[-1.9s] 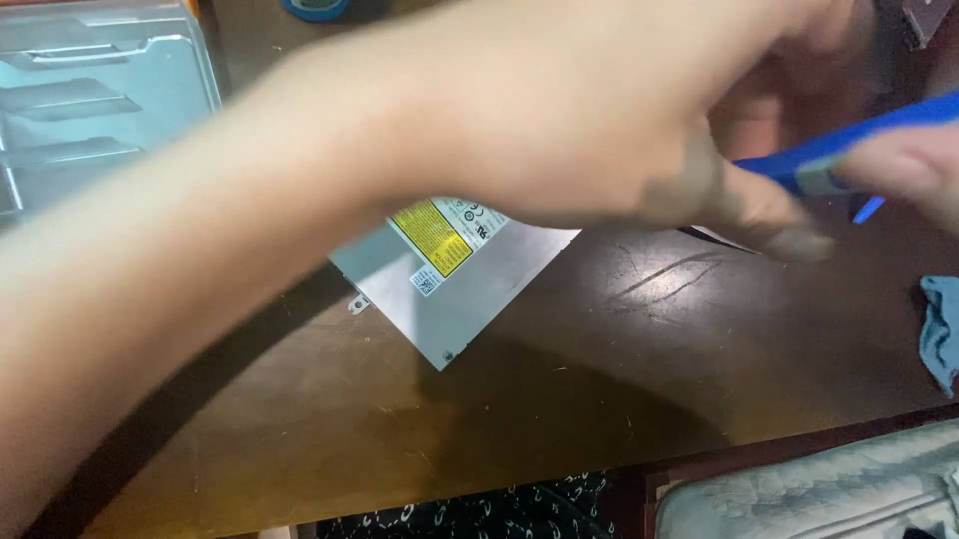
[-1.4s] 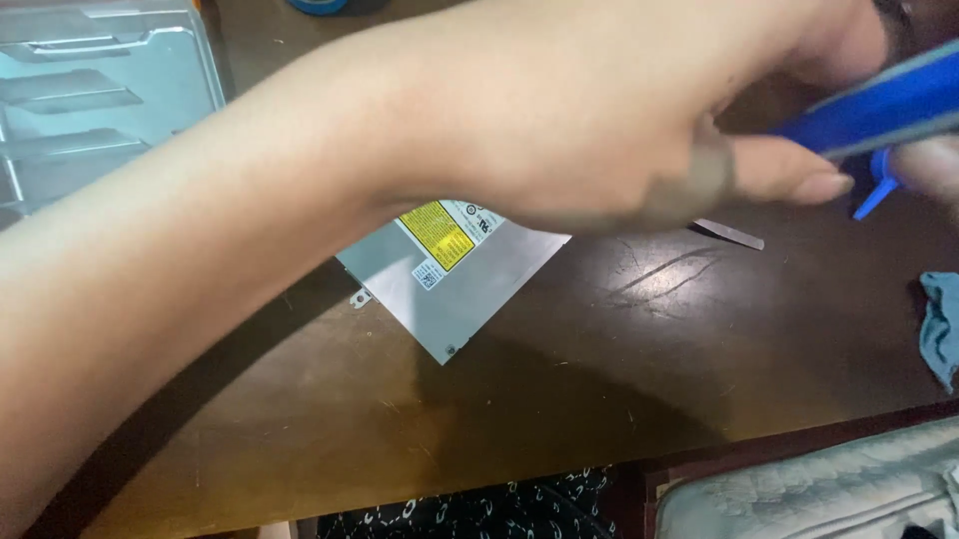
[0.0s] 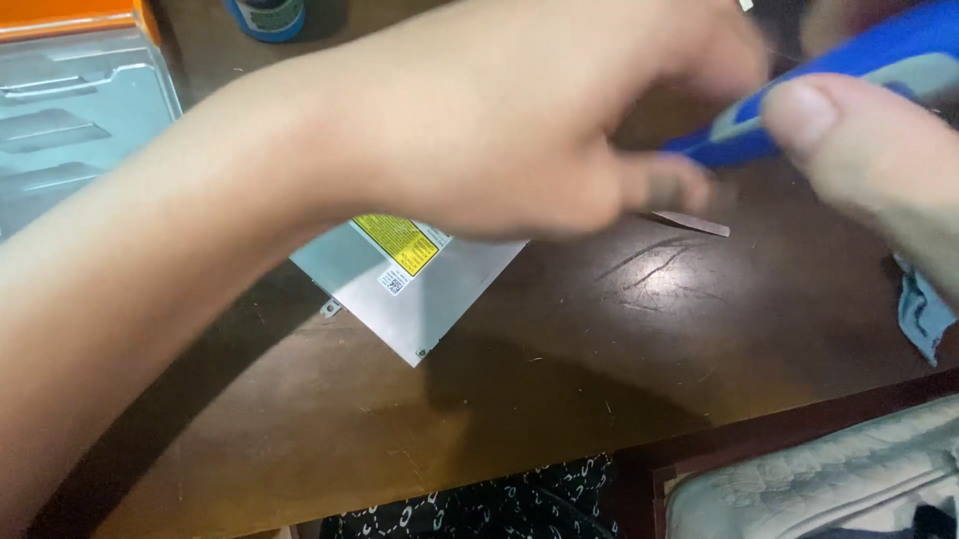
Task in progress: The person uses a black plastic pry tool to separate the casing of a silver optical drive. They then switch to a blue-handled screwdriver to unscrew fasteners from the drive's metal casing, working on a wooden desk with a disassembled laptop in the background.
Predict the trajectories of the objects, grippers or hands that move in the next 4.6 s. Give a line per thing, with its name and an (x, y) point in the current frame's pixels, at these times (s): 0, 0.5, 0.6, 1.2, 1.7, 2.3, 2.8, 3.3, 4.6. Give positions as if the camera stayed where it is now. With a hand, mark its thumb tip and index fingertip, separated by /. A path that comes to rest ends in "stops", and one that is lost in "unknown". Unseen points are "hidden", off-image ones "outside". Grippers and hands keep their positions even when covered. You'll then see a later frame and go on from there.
blue-handled screwdriver: (704, 120) (639, 20) (595, 14) (554, 8) (555, 14) (554, 30) outside (807, 203) (732, 274)
silver optical drive: (405, 232) (405, 232) (405, 232) (405, 232) (405, 232) (405, 232) (405, 232) (405, 232) (422, 206)

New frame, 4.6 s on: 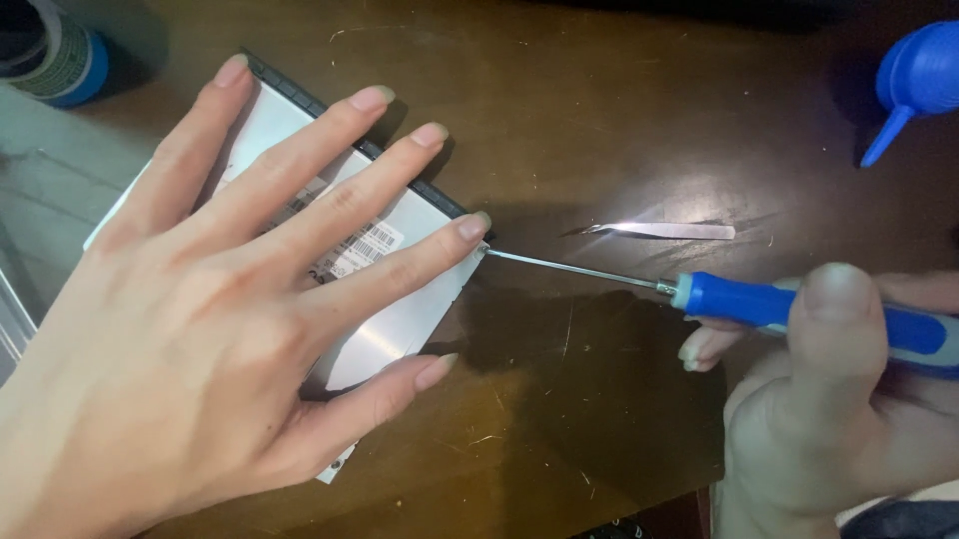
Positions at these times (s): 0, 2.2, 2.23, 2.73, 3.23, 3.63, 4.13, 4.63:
blue-handled screwdriver: (712, 295) (800, 303) (798, 294) (687, 229) (744, 229) (867, 308) (799, 385) (744, 447)
silver optical drive: (300, 262) (296, 283) (292, 286) (290, 297) (288, 293) (295, 315) (291, 288) (301, 276)
left hand: (443, 385)/(474, 249) (406, 400)/(433, 240) (403, 403)/(431, 243) (456, 402)/(245, 52) (435, 366)/(281, 105) (406, 448)/(397, 216) (420, 506)/(462, 337) (410, 508)/(450, 354)
right hand: (838, 269)/(840, 301) outside/(928, 334) outside/(928, 334) (694, 276)/(746, 263) (766, 265)/(814, 267) outside unknown

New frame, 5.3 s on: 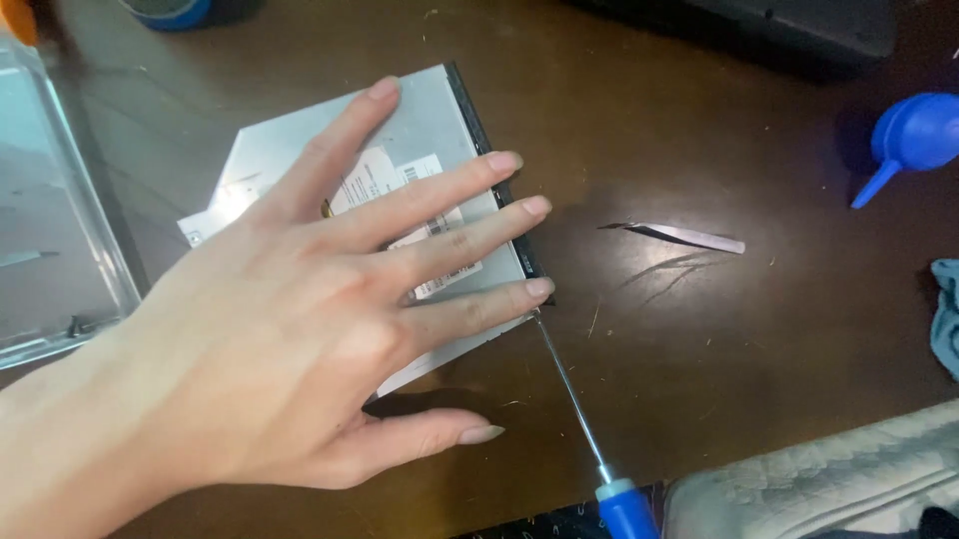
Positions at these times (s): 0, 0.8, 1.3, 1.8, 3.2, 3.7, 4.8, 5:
blue-handled screwdriver: (611, 487) hidden hidden (811, 366) (742, 357) (724, 359) (683, 406) (693, 410)
silver optical drive: (375, 232) (379, 233) (376, 240) (371, 240) (439, 268) (435, 276) (433, 273) (430, 285)
left hand: (492, 431)/(539, 290) (487, 432)/(533, 293) (480, 428)/(526, 299) (473, 392)/(532, 328) (552, 356)/(574, 227) (509, 300)/(553, 237) (513, 303)/(557, 232) (521, 312)/(555, 235)

